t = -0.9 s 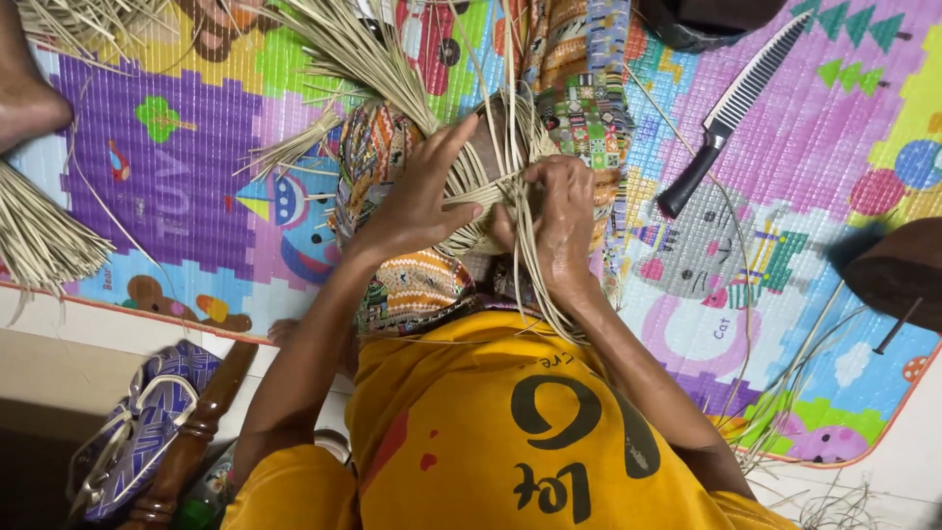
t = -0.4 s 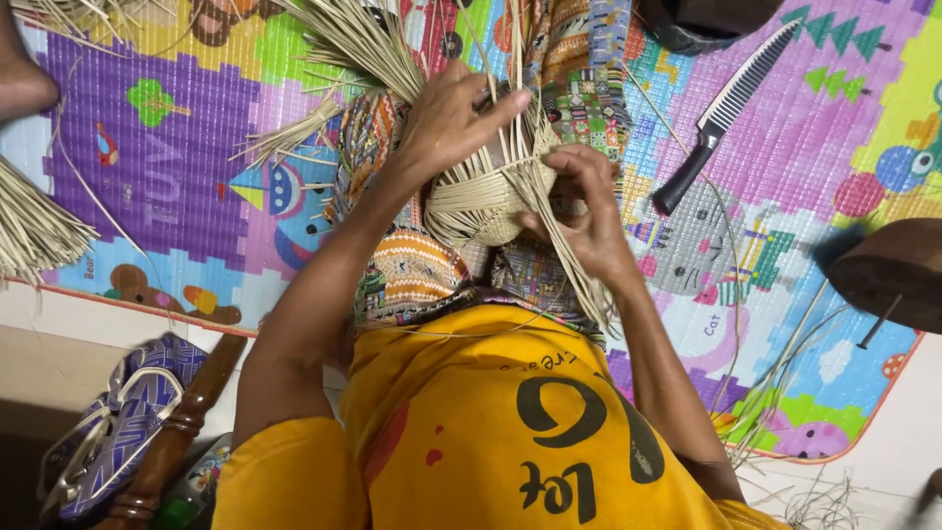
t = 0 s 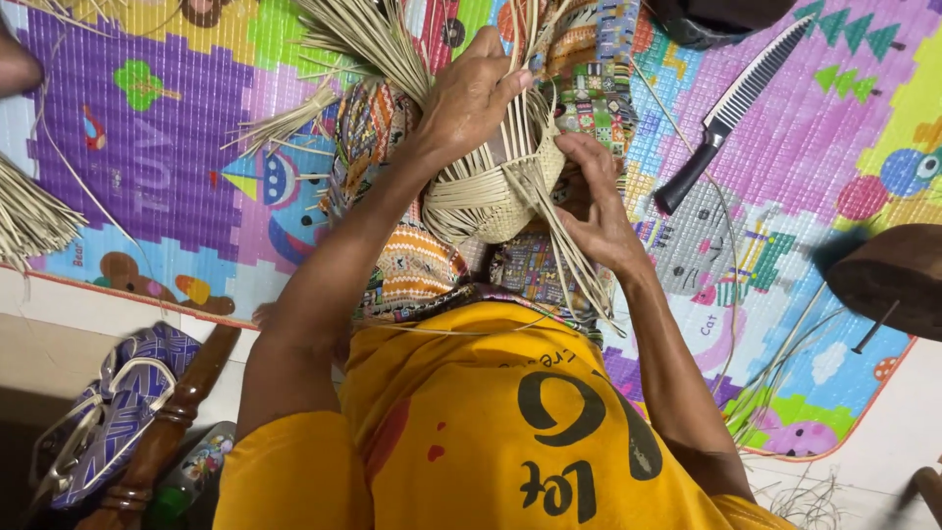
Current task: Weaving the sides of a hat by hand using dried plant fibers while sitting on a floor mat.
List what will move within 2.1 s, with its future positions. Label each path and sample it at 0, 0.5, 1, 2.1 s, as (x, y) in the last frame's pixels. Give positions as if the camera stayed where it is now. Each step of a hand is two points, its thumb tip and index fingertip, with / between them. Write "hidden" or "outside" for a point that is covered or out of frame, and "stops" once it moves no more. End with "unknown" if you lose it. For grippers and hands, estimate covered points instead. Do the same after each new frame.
left hand: (526, 73)/(493, 102) (522, 62)/(499, 86) (572, 100)/(589, 90) (482, 170)/(487, 117)
right hand: (536, 206)/(556, 140) (510, 188)/(548, 144) (509, 184)/(533, 131) (503, 175)/(492, 157)

